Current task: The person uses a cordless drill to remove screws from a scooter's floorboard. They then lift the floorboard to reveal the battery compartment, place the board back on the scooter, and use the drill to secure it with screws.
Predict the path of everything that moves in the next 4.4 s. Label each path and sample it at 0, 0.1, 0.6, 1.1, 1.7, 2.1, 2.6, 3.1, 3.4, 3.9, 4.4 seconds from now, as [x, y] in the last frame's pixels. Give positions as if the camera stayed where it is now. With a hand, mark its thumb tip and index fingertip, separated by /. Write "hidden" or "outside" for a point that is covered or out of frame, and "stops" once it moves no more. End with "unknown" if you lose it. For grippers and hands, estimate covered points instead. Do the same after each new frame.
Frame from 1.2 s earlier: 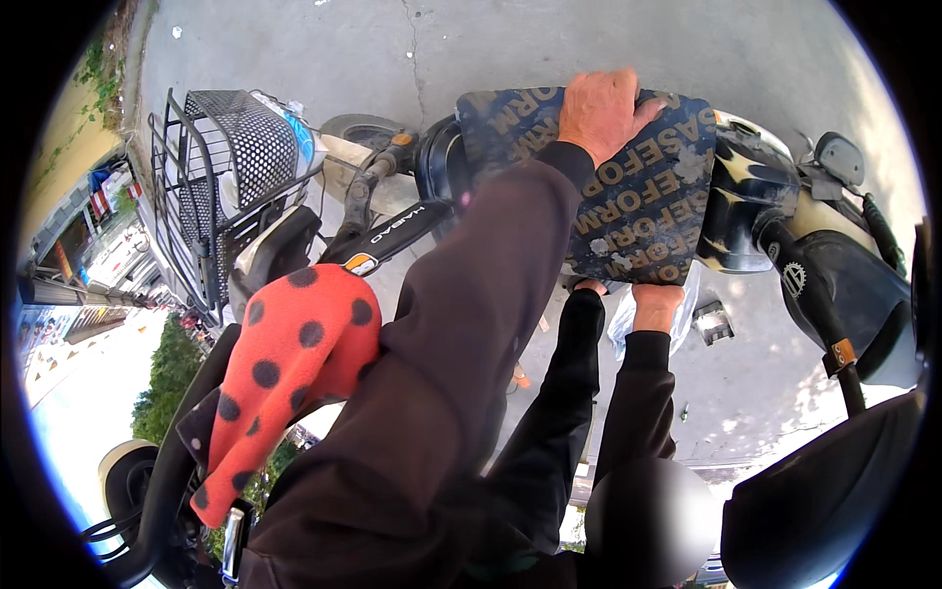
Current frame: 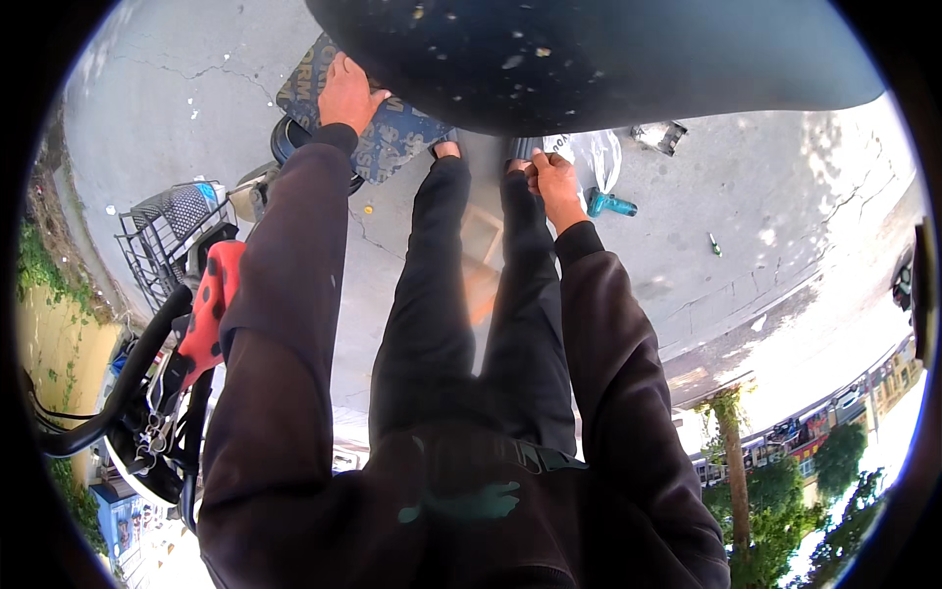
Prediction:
dark floorboard with lettered pattern: [386, 130] [384, 133] [384, 140] [395, 78] [391, 65] [398, 67] [396, 62] [378, 63] [384, 73] [389, 76] [392, 75]
left hand: [383, 88]/[361, 66] [378, 83]/[363, 57] [381, 84]/[368, 54] [390, 87]/[363, 64] [390, 87]/[364, 67] [392, 88]/[365, 59] [394, 93]/[373, 64] [386, 98]/[366, 73] [388, 99]/[369, 76] [398, 106]/[372, 74] [398, 107]/[374, 76]
right hand: [535, 147]/[530, 162] [531, 152]/[526, 167] [513, 165]/[510, 164] [525, 119]/[523, 116] [526, 164]/[528, 158] [565, 157]/[558, 150] [505, 78]/[511, 70] [441, 76]/[446, 36] [463, 69]/[468, 42] [772, 355]/[768, 353] unknown

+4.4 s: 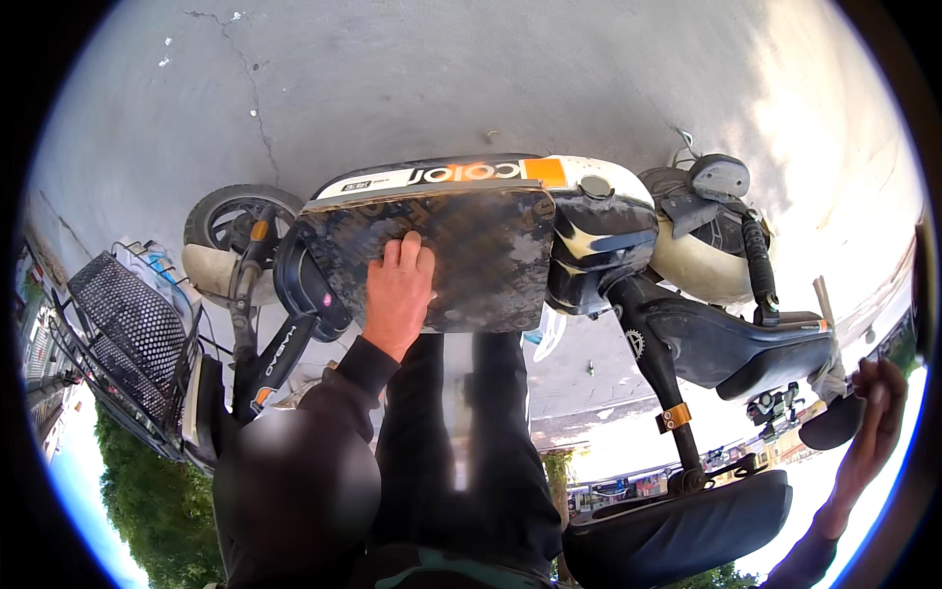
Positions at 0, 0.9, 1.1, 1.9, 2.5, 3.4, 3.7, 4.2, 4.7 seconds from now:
right hand: [880, 384]/[880, 365] [508, 181]/[525, 179] [509, 172]/[525, 170] [508, 178]/[528, 179] [525, 160]/[525, 167] [520, 177]/[524, 165] [520, 177]/[525, 169] [524, 222]/[523, 209] [523, 229]/[521, 216]

